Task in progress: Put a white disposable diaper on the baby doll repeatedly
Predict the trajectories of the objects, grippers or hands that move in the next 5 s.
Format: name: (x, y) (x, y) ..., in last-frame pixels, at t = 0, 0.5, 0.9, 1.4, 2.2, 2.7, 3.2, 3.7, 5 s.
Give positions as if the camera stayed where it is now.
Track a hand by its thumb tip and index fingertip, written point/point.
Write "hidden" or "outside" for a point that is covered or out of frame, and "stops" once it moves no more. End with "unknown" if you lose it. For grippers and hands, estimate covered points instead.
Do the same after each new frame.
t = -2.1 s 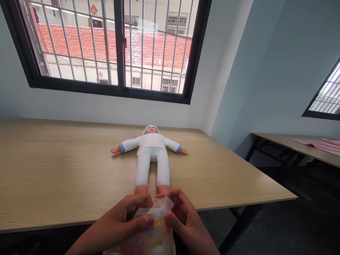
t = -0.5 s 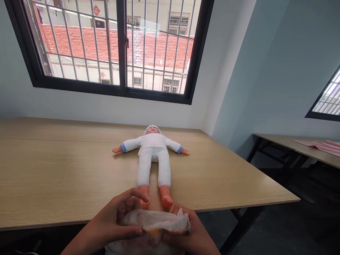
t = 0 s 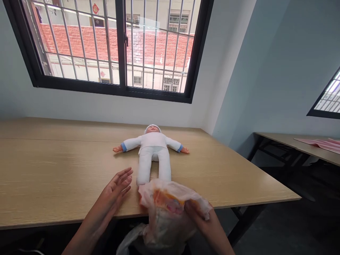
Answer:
baby doll in white outfit: (154, 147) (153, 146) (149, 144) (152, 136) (156, 140) (155, 143) (153, 145) stops
white disposable diaper: (167, 218) (171, 212) (239, 183) (212, 168) (149, 162) (150, 171) hidden hidden (153, 175)
left hand: (132, 178)/(132, 172) (146, 176)/(155, 179) (134, 159)/(153, 168) (146, 126)/(161, 135) (152, 102)/(168, 116) (147, 131)/(165, 145) (147, 168)/(167, 180) (143, 170)/(165, 177) (145, 175)/(151, 162)
right hand: (183, 204)/(179, 197) (188, 200)/(178, 190) (255, 134)/(255, 135) (201, 187)/(191, 173) (148, 183)/(136, 181) (155, 190)/(142, 186) unknown

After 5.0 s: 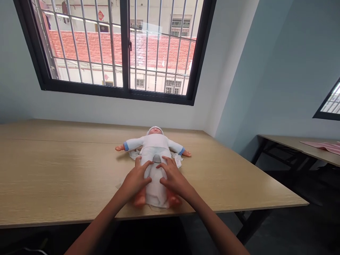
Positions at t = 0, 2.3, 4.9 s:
white disposable diaper: (156, 177) (157, 147) (157, 150)
left hand: (148, 177)/(153, 164) (149, 148)/(149, 152) (139, 148)/(139, 148)
right hand: (164, 179)/(157, 169) (168, 141)/(168, 141) (174, 144)/(175, 145)

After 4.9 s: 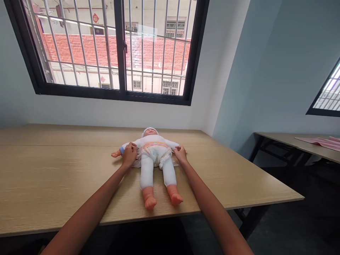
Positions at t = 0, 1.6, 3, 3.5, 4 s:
left hand: (137, 150)/(137, 150) (171, 157)/(168, 160) (169, 153)/(168, 153) (171, 154)/(170, 152) (174, 157)/(168, 157)
right hand: (172, 145)/(173, 146) (170, 151)/(173, 153) (175, 146)/(178, 144) stops

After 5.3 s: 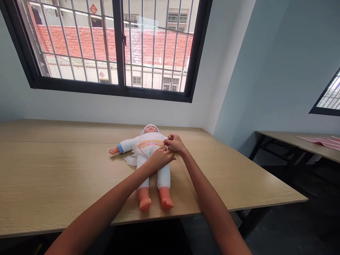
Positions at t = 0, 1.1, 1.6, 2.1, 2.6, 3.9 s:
white disposable diaper: (149, 149) (147, 149) (152, 150) (152, 150) (154, 151) (158, 151)
left hand: (174, 159)/(171, 161) (171, 155)/(165, 146) (143, 138)/(143, 140) unknown
right hand: (165, 143)/(170, 141) (171, 134)/(170, 137) (166, 135)/(166, 138) (136, 153)/(137, 153) (139, 155)/(139, 153) (144, 148)/(141, 148)

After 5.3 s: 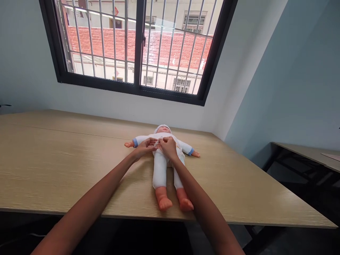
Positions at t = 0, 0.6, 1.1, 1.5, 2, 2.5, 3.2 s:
left hand: (158, 149)/(158, 142) (158, 148)/(158, 148) (157, 148)/(153, 150) (157, 146)/(155, 147) (156, 143)/(153, 146) (157, 142)/(153, 144) (158, 138)/(156, 141)
right hand: (161, 140)/(162, 146) (157, 144)/(159, 149) (156, 145)/(155, 150) (159, 142)/(158, 145) (162, 142)/(162, 146) (165, 143)/(166, 142) (158, 137)/(161, 136)

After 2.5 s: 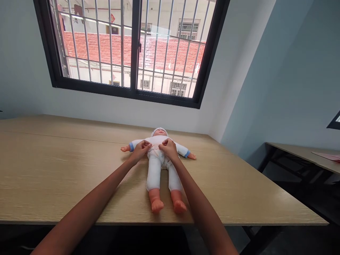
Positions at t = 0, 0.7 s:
right hand: (162, 146)/(163, 145) (154, 141)/(158, 140)

